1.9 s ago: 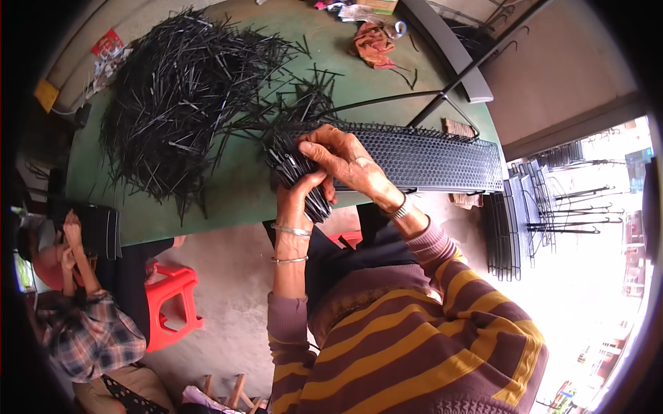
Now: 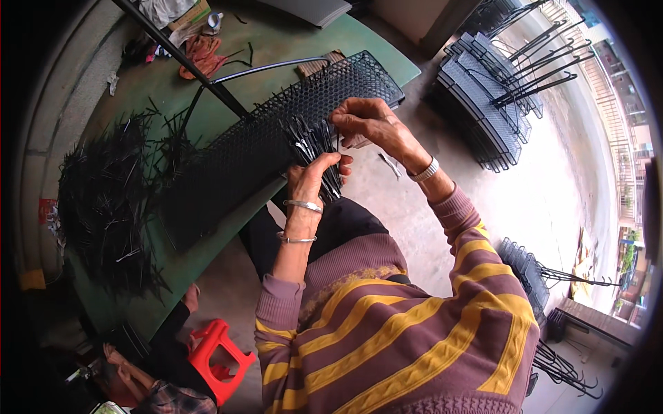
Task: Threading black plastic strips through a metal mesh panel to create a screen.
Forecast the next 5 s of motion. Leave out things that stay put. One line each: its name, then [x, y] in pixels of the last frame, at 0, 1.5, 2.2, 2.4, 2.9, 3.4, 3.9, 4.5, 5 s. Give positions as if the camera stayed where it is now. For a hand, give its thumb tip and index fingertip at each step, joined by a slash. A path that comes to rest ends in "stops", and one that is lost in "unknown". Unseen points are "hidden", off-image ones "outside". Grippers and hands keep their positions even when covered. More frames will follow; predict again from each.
bundle of black plastic strips: [317, 155] [320, 145] [317, 145] [322, 144] [322, 141] [324, 141] [328, 140] stops
single black plastic strip: [337, 137] [327, 71] hidden hidden hidden hidden hidden hidden hidden
single black plastic strip: hidden hidden [348, 90] [348, 59] [345, 59] [337, 66] hidden hidden hidden
single black plastic strip: hidden hidden hidden hidden hidden hidden [357, 57] [343, 62] hidden
left hand: [335, 152]/[340, 154] [332, 130]/[341, 139] [334, 128]/[341, 132] [336, 130]/[344, 139] [339, 129]/[346, 143] [342, 131]/[348, 137] [346, 127]/[350, 128] [349, 126]/[357, 139] [347, 125]/[354, 133]
right hand: [336, 117]/[338, 123] [332, 68]/[334, 66] [352, 76]/[353, 76] [359, 44]/[360, 43] [355, 47]/[354, 46] [347, 68]/[351, 66] [370, 47]/[374, 48] [348, 55]/[350, 54] [344, 100]/[347, 106]

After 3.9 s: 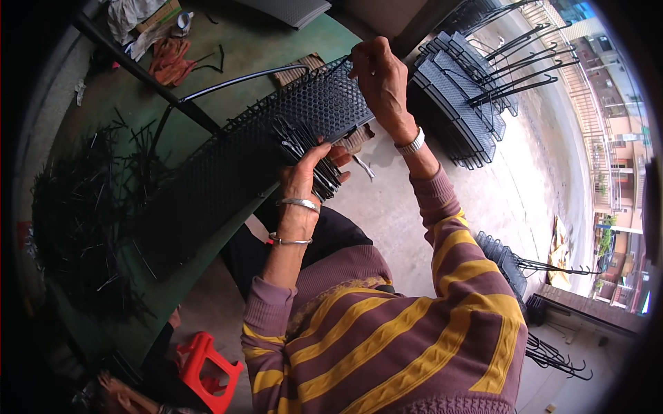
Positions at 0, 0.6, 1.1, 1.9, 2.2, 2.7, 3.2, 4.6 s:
single black plastic strip: [338, 65] [322, 69] hidden hidden hidden hidden hidden hidden
single black plastic strip: hidden hidden [320, 125] [336, 61] [331, 65] [325, 66] hidden hidden
left hand: [326, 142]/[329, 141] [330, 141]/[338, 155] [327, 140]/[334, 148] [321, 134]/[329, 134] [323, 134]/[331, 144] stops
right hand: [353, 55]/[357, 55] [328, 61]/[330, 60] [325, 115]/[328, 119] [351, 49]/[353, 51] [340, 57]/[344, 57] [332, 57]/[335, 57] [324, 116]/[324, 114] [337, 71]/[344, 67]

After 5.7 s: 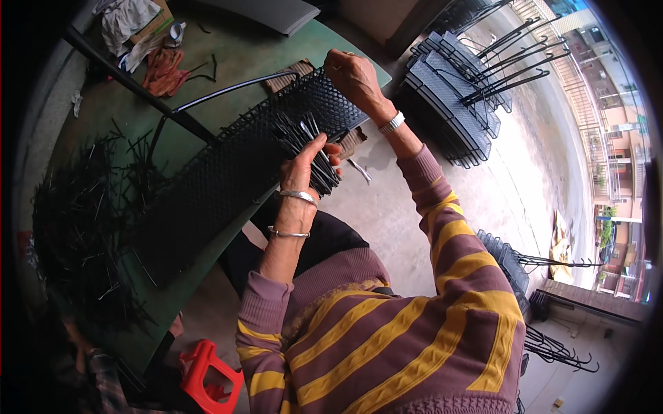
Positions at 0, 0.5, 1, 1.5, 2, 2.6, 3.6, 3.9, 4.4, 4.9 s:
bundle of black plastic strips: [308, 150] [306, 152] [309, 151] [307, 152] [307, 151] [311, 153] [323, 159] [323, 158] [318, 158] [322, 162]
single black plastic strip: hidden [321, 124] [337, 64] [334, 65] hidden hidden hidden hidden hidden hidden
single black plastic strip: hidden hidden hidden hidden [318, 124] [345, 59] hidden hidden hidden hidden
single black plastic strip: hidden hidden hidden hidden hidden hidden [325, 121] [334, 122] [343, 78] [347, 58]
left hand: [323, 135]/[329, 143] [322, 138]/[326, 143] [323, 133]/[330, 134] [321, 133]/[327, 142] [321, 136]/[327, 144] [325, 133]/[326, 140] [345, 147]/[346, 154] [344, 146]/[345, 152] [335, 140]/[338, 150] [336, 144]/[341, 155]
right hand: [332, 64]/[335, 63] [326, 112]/[326, 115] [349, 50]/[353, 51] [340, 56]/[343, 58] [325, 116]/[324, 118] [356, 45]/[361, 43] [330, 113]/[327, 110] [338, 105]/[336, 109] [362, 58]/[361, 62] [363, 44]/[366, 47]

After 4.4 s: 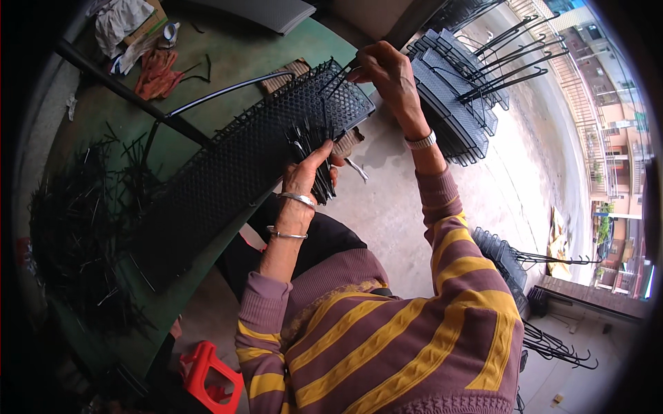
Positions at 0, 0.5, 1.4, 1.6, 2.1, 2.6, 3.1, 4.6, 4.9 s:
single black plastic strip: [338, 77] [341, 56] [341, 58] [341, 59] [338, 62] hidden hidden hidden hidden
single black plastic strip: hidden hidden hidden hidden hidden [333, 119] [347, 54] hidden hidden
right hand: [358, 56]/[356, 60] [358, 41]/[361, 44] [351, 46]/[353, 49] [351, 48]/[352, 49] [346, 61]/[343, 59] [332, 100]/[335, 102] [370, 33]/[370, 33] [332, 81]/[333, 88] [328, 121]/[329, 126]

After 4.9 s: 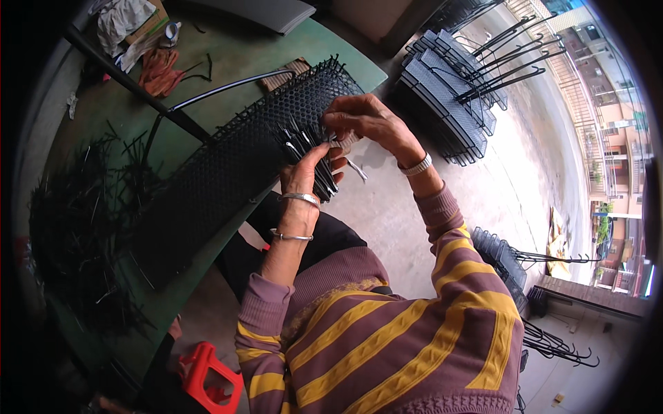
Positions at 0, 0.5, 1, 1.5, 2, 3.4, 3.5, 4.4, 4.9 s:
single black plastic strip: [325, 132] [338, 107] [342, 59] [342, 58] [342, 58] [338, 57] [338, 57] [331, 64] hidden
left hand: [325, 140]/[330, 142] [324, 142]/[331, 142] [327, 143]/[332, 143] [328, 146]/[334, 147] [329, 145]/[335, 150] [332, 148]/[337, 155] [333, 148]/[337, 155] [326, 141]/[331, 146] [323, 145]/[329, 146]
right hand: [329, 118]/[329, 124] [354, 81]/[354, 85] [357, 44]/[357, 46] [355, 45]/[355, 46] [357, 45]/[357, 47] [343, 38]/[345, 43] [344, 37]/[346, 42] [334, 72]/[338, 62] [373, 60]/[370, 59]

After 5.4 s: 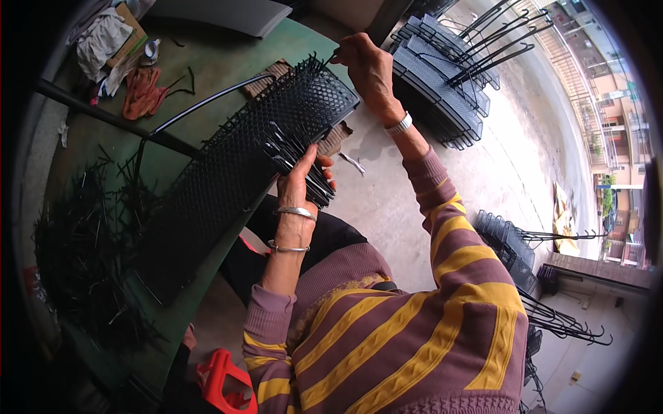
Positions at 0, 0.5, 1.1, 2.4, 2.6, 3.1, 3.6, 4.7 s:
single black plastic strip: hidden hidden hidden [302, 140] [307, 139] [320, 60] [323, 60] [313, 58]
right hand: [345, 45]/[345, 46] [344, 47]/[343, 47] [338, 53]/[334, 52] [308, 130]/[310, 135] [313, 127]/[313, 131] [332, 46]/[331, 46] [334, 46]/[333, 46] [320, 59]/[317, 52]

